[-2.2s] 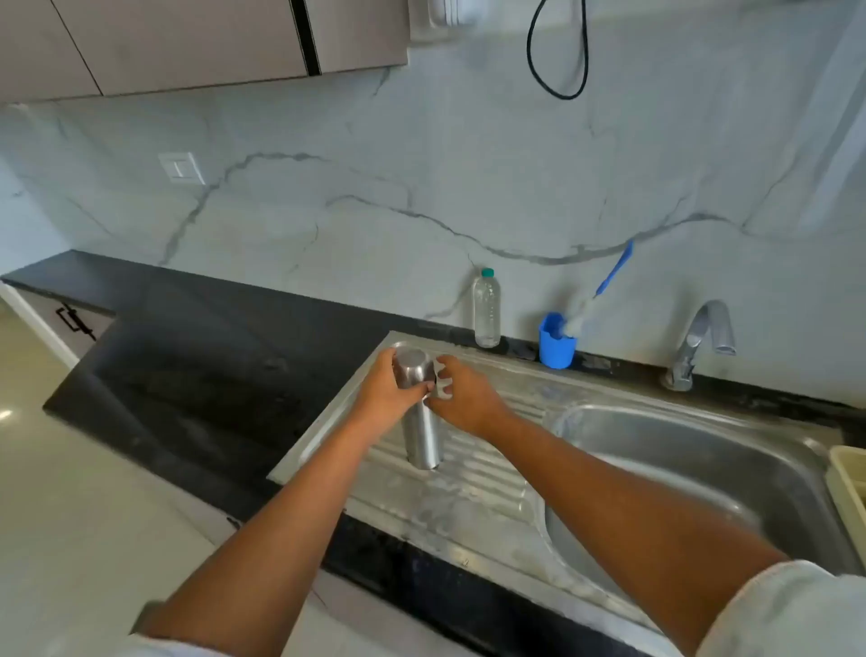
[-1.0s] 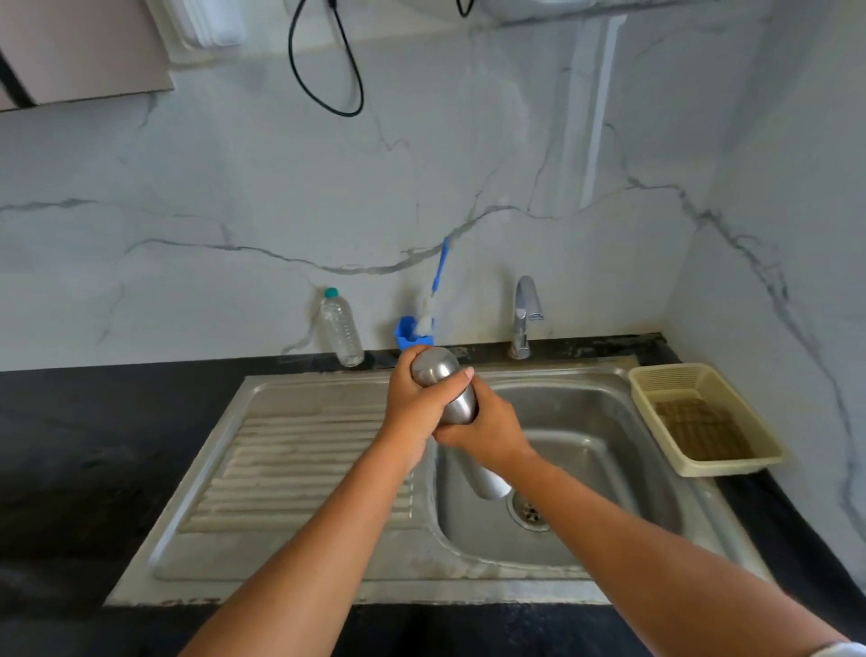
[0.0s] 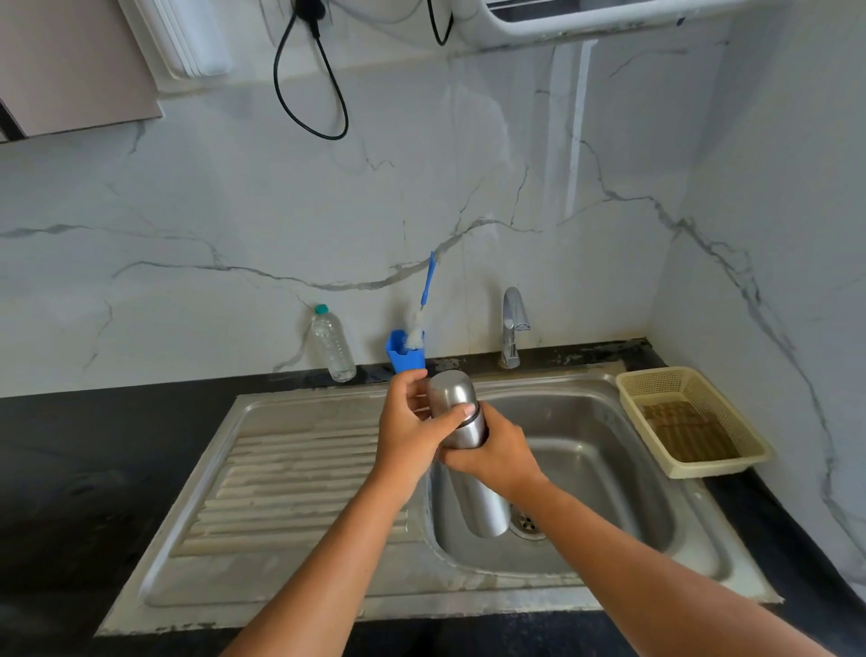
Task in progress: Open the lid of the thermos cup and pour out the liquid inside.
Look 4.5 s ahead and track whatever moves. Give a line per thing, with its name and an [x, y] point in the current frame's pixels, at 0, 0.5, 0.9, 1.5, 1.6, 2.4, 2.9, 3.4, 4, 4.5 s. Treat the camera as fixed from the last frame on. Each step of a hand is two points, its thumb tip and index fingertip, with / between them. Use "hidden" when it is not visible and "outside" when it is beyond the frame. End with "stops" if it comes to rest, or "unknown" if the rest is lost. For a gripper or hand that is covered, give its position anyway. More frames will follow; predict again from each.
stainless steel thermos body: [475, 477] [466, 483] [459, 474] [451, 474] [452, 473] [454, 482] [468, 471] [479, 469] [481, 472] [487, 472]
steel thermos cup lid: [452, 394] [438, 399] [381, 380] [365, 491] [366, 494] stops
black thermos stopper: hidden hidden [423, 407] [423, 418] [422, 420] [432, 413] [439, 396] [466, 387] [468, 390] [476, 393]
left hand: [470, 409]/[431, 373] [454, 420]/[433, 381] [407, 369]/[385, 373] [381, 510]/[359, 481] [380, 515]/[360, 483] [460, 431]/[457, 391] [460, 391]/[452, 380] [488, 406]/[471, 371] [480, 413]/[469, 372] [477, 420]/[468, 375]
right hand: [439, 454]/[457, 422] [426, 460]/[445, 419] [418, 466]/[435, 418] [416, 474]/[431, 424] [416, 476]/[429, 424] [433, 481]/[431, 433] [435, 457]/[449, 412] [451, 448]/[464, 408] [452, 455]/[467, 411] [454, 453]/[472, 411]

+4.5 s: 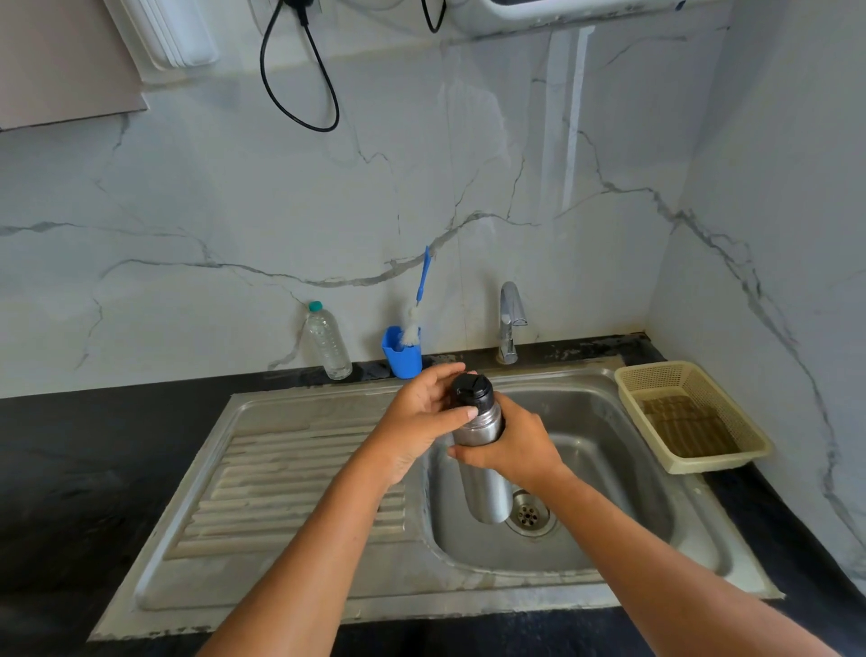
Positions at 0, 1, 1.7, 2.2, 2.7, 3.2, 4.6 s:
stainless steel thermos body: [484, 471] [484, 474] [485, 477] [483, 469] [460, 481] [456, 478] [519, 438]
black thermos stopper: [472, 390] [470, 395] [468, 395] [416, 382] [315, 467] [310, 494] [323, 498]
left hand: [474, 419]/[464, 372] [492, 421]/[480, 379] [482, 421]/[471, 383] [406, 370]/[418, 374] [323, 469]/[320, 464] [328, 500]/[304, 493] [461, 479]/[442, 419]
right hand: [451, 452]/[468, 409] [454, 457]/[471, 413] [452, 462]/[469, 417] [447, 460]/[466, 414] [427, 475]/[444, 424] [422, 477]/[441, 426] [503, 469]/[485, 418]

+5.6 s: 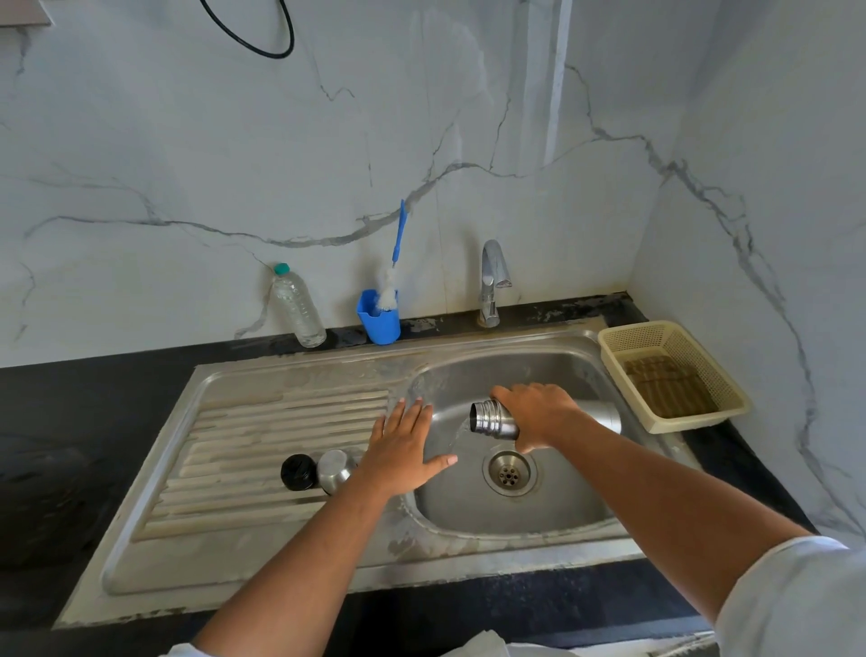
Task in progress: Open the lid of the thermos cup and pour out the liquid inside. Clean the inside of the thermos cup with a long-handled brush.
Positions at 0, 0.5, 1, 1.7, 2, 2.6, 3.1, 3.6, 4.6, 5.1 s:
stainless steel thermos body: [548, 419] [554, 423] [560, 424] [568, 422] [570, 420] [570, 395] [555, 369] [493, 397] [362, 358] [349, 362]
blue long-handled bottle brush: [394, 264] [394, 264] [394, 264] [394, 264] [394, 264] [394, 264] [394, 264] [394, 264] [390, 264] [370, 261]
left hand: [454, 453]/[428, 399] [460, 452]/[438, 404] [455, 456]/[436, 407] [455, 455]/[435, 408] [451, 458]/[432, 410] [448, 462]/[429, 415] [449, 461]/[429, 415] [463, 449]/[426, 392] [389, 362]/[353, 336] [375, 364]/[339, 341]
right hand: [521, 450]/[499, 400] [522, 457]/[504, 404] [527, 461]/[509, 405] [533, 458]/[513, 404] [537, 456]/[516, 402] [541, 432]/[510, 392] [532, 421]/[502, 391] [471, 419]/[464, 360] [387, 219]/[398, 212] [367, 206]/[363, 212]

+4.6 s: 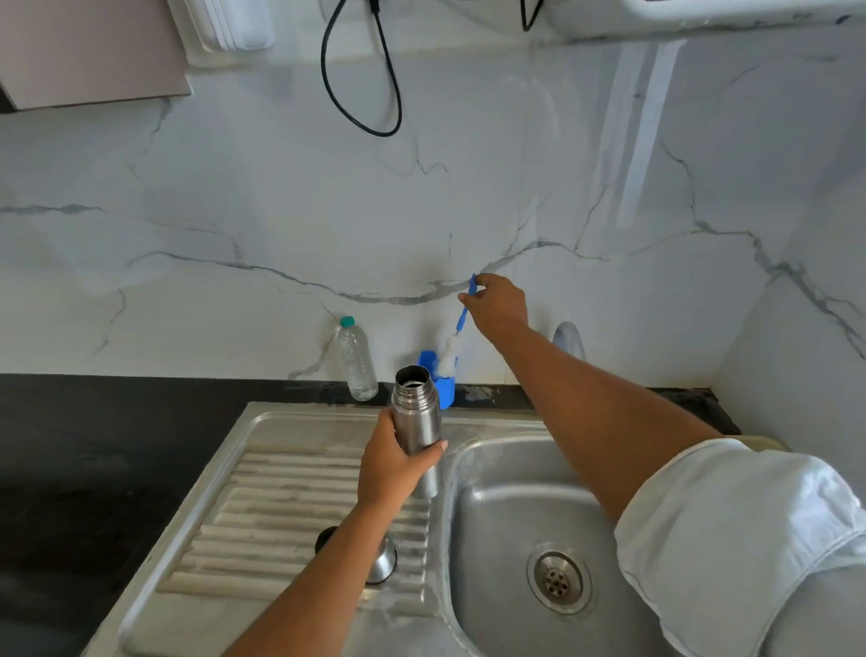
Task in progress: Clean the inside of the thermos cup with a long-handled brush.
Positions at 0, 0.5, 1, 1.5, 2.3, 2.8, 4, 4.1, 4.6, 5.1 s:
stainless steel thermos body: [419, 436] [405, 438] [407, 435] [415, 438] [504, 490] [556, 531] [572, 528] [577, 531] [604, 506] [590, 521]
blue long-handled bottle brush: [457, 333] [438, 329] [444, 294] [468, 303] [611, 324] [726, 377] [762, 400] [769, 405] [748, 435] [702, 451]
left hand: [448, 446]/[413, 411] [432, 445]/[397, 413] [434, 445]/[400, 413] [445, 452]/[411, 418] [529, 511]/[502, 469] [583, 548]/[557, 500] [598, 555]/[580, 495] [602, 561]/[585, 499] [626, 549]/[605, 497] [609, 559]/[596, 500]
right hand: [463, 292]/[473, 284] [445, 277]/[440, 281] [457, 226]/[456, 238] [498, 243]/[501, 249] [686, 236]/[688, 230] [848, 267]/[849, 266] outside outside outside/[844, 375] [797, 331]/[768, 394]

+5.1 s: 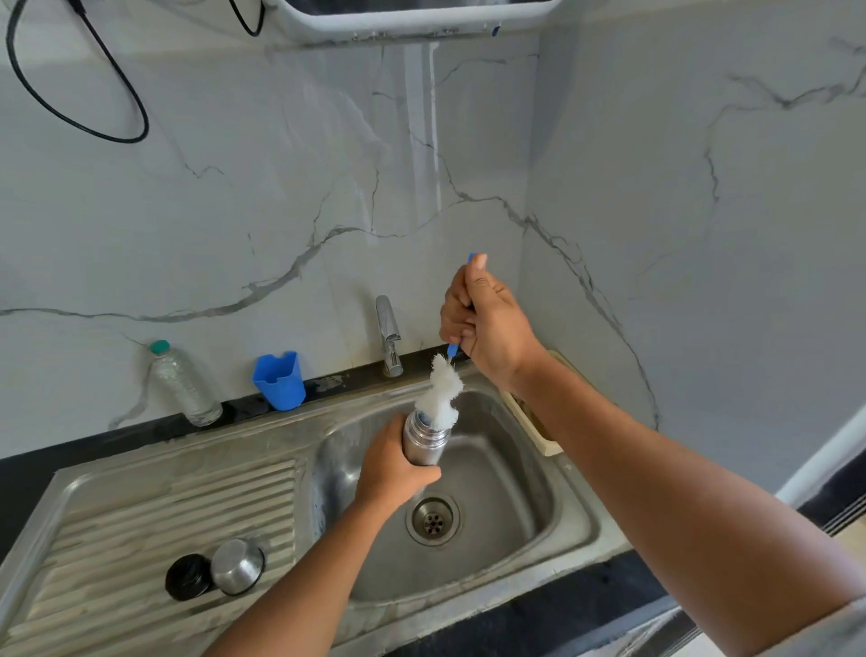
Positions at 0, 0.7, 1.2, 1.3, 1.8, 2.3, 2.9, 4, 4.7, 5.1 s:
stainless steel thermos body: [419, 452] [425, 456] [430, 414] [422, 414] [375, 425] [363, 415] [330, 431] [337, 441] [302, 454] [307, 453]
blue long-handled bottle brush: [448, 360] [462, 366] [446, 371] [441, 372] [451, 437] [443, 454] [416, 463] [407, 458] [387, 480] [389, 486]
left hand: [438, 476]/[422, 434] [446, 479]/[429, 445] [455, 439]/[433, 396] [444, 439]/[425, 397] [391, 453]/[399, 409] [373, 455]/[345, 407] [370, 427]/[363, 428] [358, 430]/[354, 434] [322, 430]/[327, 431] [326, 433]/[329, 433]
right hand: [475, 256]/[470, 305] [501, 267]/[486, 318] [467, 286]/[459, 339] [459, 298]/[444, 348] [488, 441]/[481, 441] [439, 469]/[450, 476] [413, 472]/[426, 477] [417, 466]/[419, 459] [393, 478]/[419, 492] [392, 485]/[419, 497]

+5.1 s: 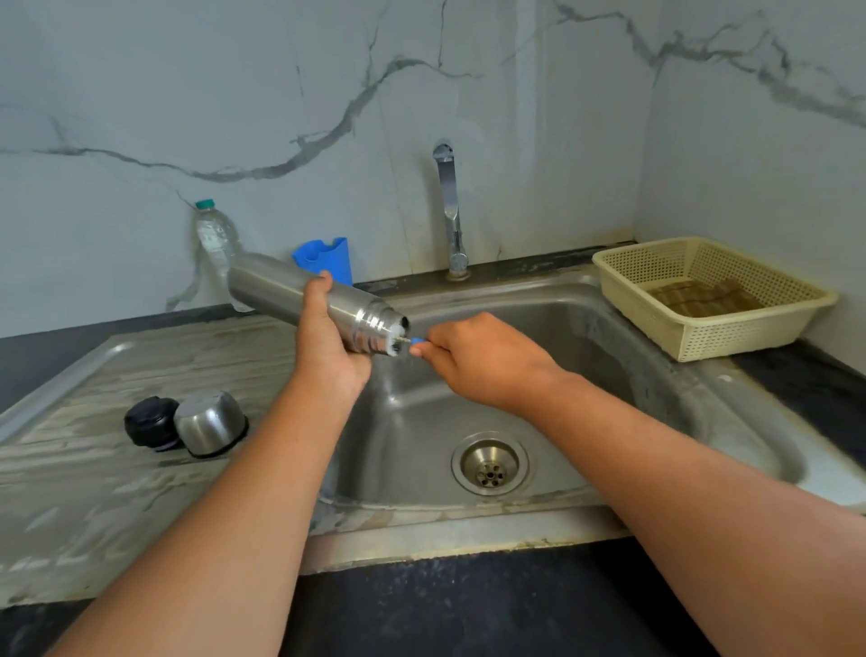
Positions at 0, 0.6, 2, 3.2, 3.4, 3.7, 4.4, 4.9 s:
stainless steel thermos body: [317, 301] [330, 293] [334, 283] [354, 286] [359, 270] [347, 272] [340, 292] [331, 296]
blue long-handled bottle brush: [410, 341] [413, 342] [426, 339] [439, 330] [438, 327] [428, 338] [420, 351] [423, 352]
left hand: [341, 273]/[351, 287] [348, 268]/[358, 283] [324, 253]/[353, 264] [363, 280]/[369, 273] [373, 269]/[373, 273] [354, 269]/[370, 267] [363, 257]/[356, 287] [347, 279]/[348, 288]
right hand: [417, 344]/[454, 367] [421, 341]/[458, 370] [435, 329]/[437, 361] [446, 327]/[454, 342] [444, 332]/[448, 352] [436, 344]/[419, 358] [424, 359]/[437, 382] [436, 362]/[461, 381]

